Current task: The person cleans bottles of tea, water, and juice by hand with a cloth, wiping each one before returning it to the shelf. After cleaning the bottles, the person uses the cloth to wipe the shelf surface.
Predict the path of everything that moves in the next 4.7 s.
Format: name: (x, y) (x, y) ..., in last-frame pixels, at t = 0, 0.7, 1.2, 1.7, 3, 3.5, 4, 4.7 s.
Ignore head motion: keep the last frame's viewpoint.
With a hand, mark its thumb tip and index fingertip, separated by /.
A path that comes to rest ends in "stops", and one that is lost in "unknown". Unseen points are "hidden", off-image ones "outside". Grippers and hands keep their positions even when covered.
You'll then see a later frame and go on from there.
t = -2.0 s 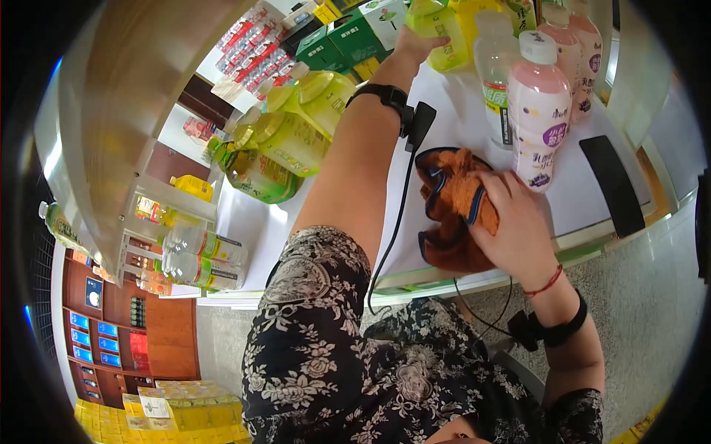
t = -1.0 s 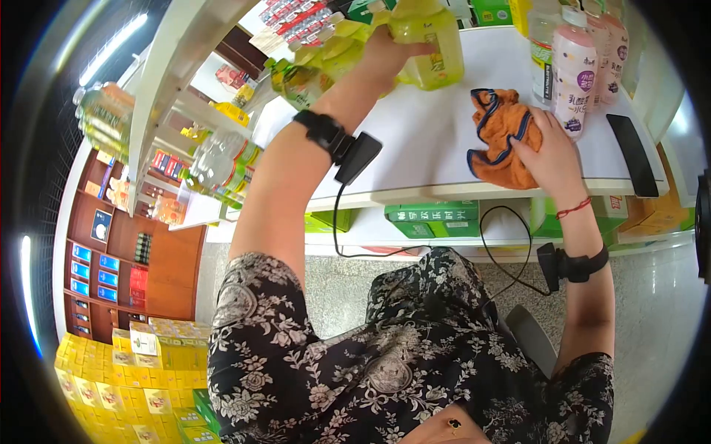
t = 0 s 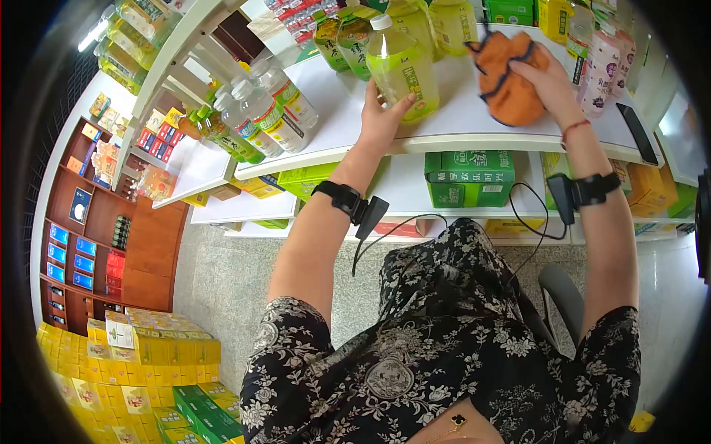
orange cloth with blue trim: (509, 78) (446, 95) (434, 76) (420, 64) (440, 89) (424, 74) (444, 104) (439, 85)
left hand: (413, 99)/(382, 76) (407, 94)/(382, 73) (407, 93)/(379, 73) (387, 85)/(380, 74) (383, 86)/(390, 81) (387, 89)/(390, 82) (392, 89)/(392, 78) (401, 92)/(376, 76)
right hand: (514, 62)/(517, 45) (444, 89)/(440, 78) (435, 65)/(434, 57) (417, 39)/(413, 15) (436, 80)/(448, 67) (416, 52)/(420, 29) (441, 99)/(448, 89) (439, 71)/(441, 62)

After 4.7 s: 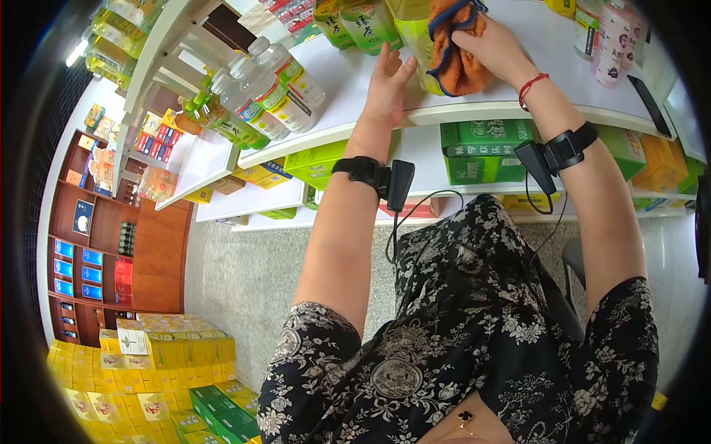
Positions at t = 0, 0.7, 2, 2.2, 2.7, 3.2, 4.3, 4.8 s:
orange cloth with blue trim: (455, 50) (462, 48) (447, 49) (458, 68) (436, 41) (453, 52) (435, 42) (489, 69)
large yellow-green tea bottle: (417, 39) (416, 44) (406, 43) (416, 45) (402, 46) (409, 42) (402, 43) (428, 39)
left hand: (415, 60)/(384, 48) (415, 64)/(399, 56) (421, 66)/(401, 50) (421, 65)/(406, 48) (424, 66)/(407, 49) (419, 64)/(401, 50) (418, 67)/(402, 51) (440, 77)/(393, 50)
right hand: (455, 35)/(454, 28) (453, 37)/(455, 28) (445, 58)/(454, 27) (462, 80)/(465, 58) (442, 35)/(442, 12) (458, 48)/(456, 35) (435, 38)/(442, 14) (499, 73)/(498, 59)

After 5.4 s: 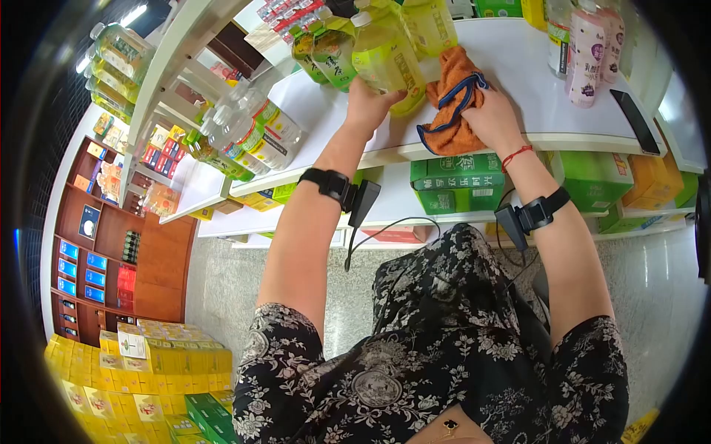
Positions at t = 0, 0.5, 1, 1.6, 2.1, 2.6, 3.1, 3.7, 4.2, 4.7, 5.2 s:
orange cloth with blue trim: (453, 104) (462, 100) (459, 103) (457, 105) (456, 104) (456, 105) (453, 106) (455, 105) (455, 105) (349, 77) (390, 113)
large yellow-green tea bottle: (389, 64) (414, 38) (408, 38) (408, 32) (409, 42) stops
clear water bottle with green and white label: (272, 117) (272, 117) (272, 117) (272, 117) (272, 117) (271, 123) (275, 116) (357, 93) (359, 94) (371, 125) (351, 87)
left hand: (407, 94)/(384, 78) (432, 67)/(401, 61) (429, 62)/(408, 58) (437, 59)/(412, 51) (412, 69)/(388, 62) (251, 85)/(232, 77) (261, 83)/(245, 79) (338, 50)/(326, 35) (329, 43)/(327, 33) (326, 47)/(331, 38) (332, 42)/(331, 37)
right hand: (465, 106)/(467, 91) (469, 102)/(471, 81) (463, 101)/(466, 87) (462, 105)/(468, 89) (461, 102)/(464, 87) (467, 104)/(467, 88) (464, 105)/(464, 88) (467, 104)/(469, 90) (467, 101)/(466, 91) (350, 70)/(351, 51) (389, 111)/(391, 97)

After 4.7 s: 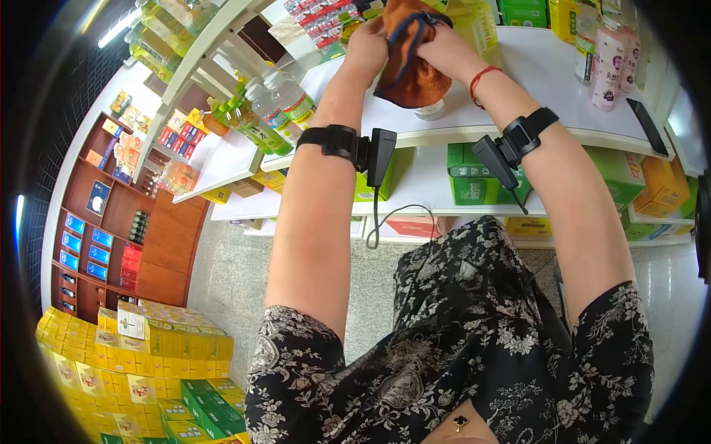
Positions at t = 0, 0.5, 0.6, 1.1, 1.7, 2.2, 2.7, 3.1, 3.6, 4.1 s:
orange cloth with blue trim: (411, 55) (438, 97) (435, 85) (425, 83) (413, 73) (433, 104) (422, 90) (419, 84) (436, 99) (412, 80)
clear water bottle with green and white label: (425, 102) (411, 65) (408, 62) (402, 60) (425, 107) (407, 75) (409, 74) (411, 74) (413, 73) (427, 109)
right hand: (414, 48)/(414, 33) (438, 94)/(439, 82) (433, 80)/(436, 70) (422, 84)/(428, 67) (407, 46)/(417, 34) (430, 87)/(435, 75) (423, 76)/(428, 69) (420, 66)/(429, 58) (435, 104)/(444, 88) (413, 62)/(422, 42)

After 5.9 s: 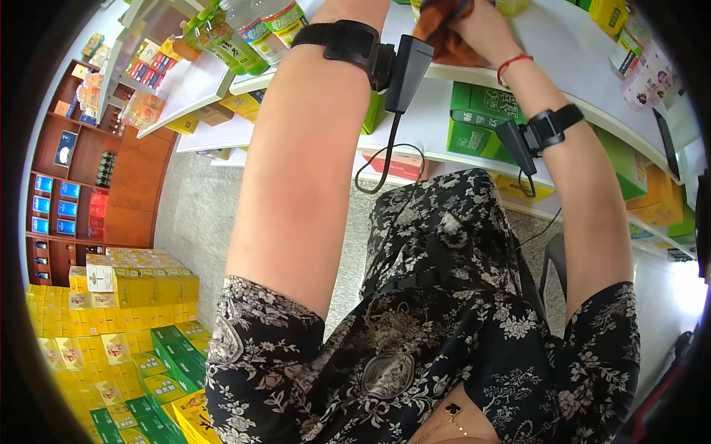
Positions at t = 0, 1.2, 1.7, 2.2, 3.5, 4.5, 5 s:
orange cloth with blue trim: hidden hidden hidden (457, 29) hidden (512, 82) (503, 45)
clear water bottle with green and white label: hidden hidden hidden outside hidden (614, 35) (614, 35)
clear water bottle with green and white label: (284, 20) (284, 20) (284, 20) (284, 20) (284, 20) (284, 20) (267, 14)

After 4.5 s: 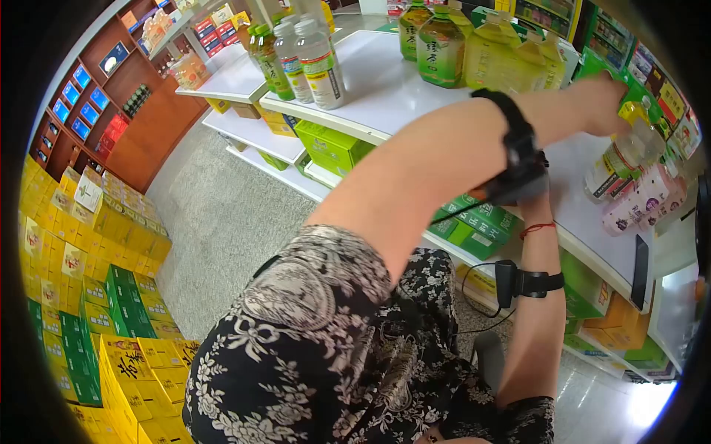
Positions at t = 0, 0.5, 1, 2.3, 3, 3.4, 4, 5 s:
orange cloth with blue trim: (494, 193) (502, 157) (504, 157) (498, 144) (463, 117) (466, 72) (467, 116) (472, 92)
clear water bottle with green and white label: (320, 67) (318, 61) (321, 60) (442, 82) (447, 75) (438, 107) (450, 69) (436, 103)
left hand: (625, 134)/(617, 91) (329, 64)/(291, 59) (340, 69)/(308, 61) (441, 117)/(435, 92) (445, 123)/(441, 93) (441, 123)/(435, 94) (444, 122)/(441, 87) (448, 127)/(441, 94)
right hand: (509, 164)/(513, 153) (513, 157)/(519, 143) (515, 157)/(521, 142) (508, 130)/(508, 112) (459, 108)/(465, 97) (472, 50)/(475, 41) (469, 103)/(473, 92) (473, 72)/(483, 63)

